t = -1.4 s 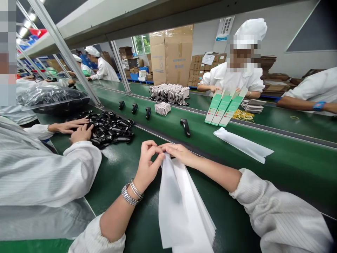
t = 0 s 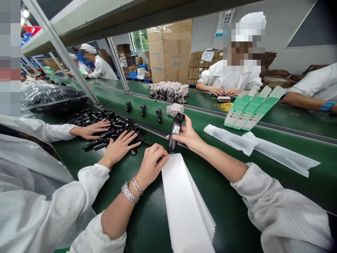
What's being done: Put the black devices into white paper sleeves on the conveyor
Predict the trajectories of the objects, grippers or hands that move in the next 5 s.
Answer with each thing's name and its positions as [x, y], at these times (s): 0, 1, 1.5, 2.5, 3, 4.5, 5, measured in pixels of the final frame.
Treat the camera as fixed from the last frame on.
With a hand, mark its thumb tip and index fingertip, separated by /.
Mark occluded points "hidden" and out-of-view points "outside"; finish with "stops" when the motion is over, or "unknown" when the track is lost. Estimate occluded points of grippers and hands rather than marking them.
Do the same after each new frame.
white paper sleeve: [184, 204] [216, 132] stops
white paper sleeve: hidden [183, 200] [179, 196] [174, 157] [305, 158] stops
white paper sleeve: hidden hidden hidden hidden [181, 200] [195, 133] [243, 144]
black device: [159, 115] [159, 115] [172, 117] hidden hidden hidden hidden
black device: [143, 110] [143, 110] [143, 110] [143, 110] [171, 119] hidden hidden
black device: [128, 107] [128, 107] [128, 107] [128, 107] [128, 107] [128, 107] [169, 117]
left hand: [167, 154]/[165, 156] [167, 164]/[162, 162] [162, 155]/[165, 158] [157, 147]/[155, 151] [165, 158]/[163, 164] [164, 161]/[158, 159] [163, 155]/[163, 161]
right hand: [173, 137]/[180, 115] [182, 129]/[180, 122] [174, 121]/[174, 116] [171, 131]/[167, 135] [172, 125]/[175, 119] [184, 115]/[185, 120] [172, 121]/[173, 115]

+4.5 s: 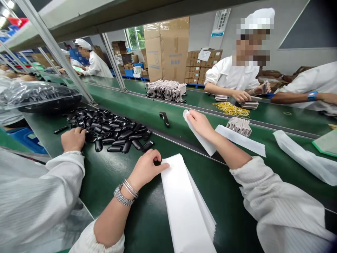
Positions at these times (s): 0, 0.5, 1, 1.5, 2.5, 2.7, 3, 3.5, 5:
white paper sleeve: [200, 135] [253, 146] stops
white paper sleeve: [183, 204] [182, 201] [184, 205] [184, 207] [170, 197] [166, 192] [211, 133] [280, 154] [280, 154]
black device: [164, 119] [170, 118] [177, 134] [182, 131] hidden hidden hidden hidden hidden
left hand: [166, 164]/[159, 162] [164, 158]/[164, 164] [167, 157]/[167, 160] [167, 157]/[168, 160] [158, 151]/[160, 154] [157, 149]/[158, 153] [161, 151]/[160, 155] [168, 159]/[165, 162] [166, 161]/[164, 163]
right hand: [186, 115]/[186, 120] [172, 122]/[173, 115] [175, 140]/[182, 117] [179, 135]/[188, 112] [168, 162]/[163, 159] [169, 155]/[164, 160] [200, 112]/[199, 117] [179, 143]/[176, 146] [178, 144]/[175, 146]

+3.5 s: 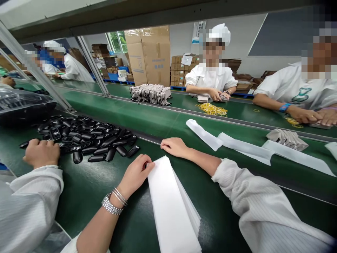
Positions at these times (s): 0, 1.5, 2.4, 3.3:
left hand: [153, 164]/[150, 167] [150, 165]/[149, 168] [149, 170]/[148, 171] [150, 169]/[149, 170]

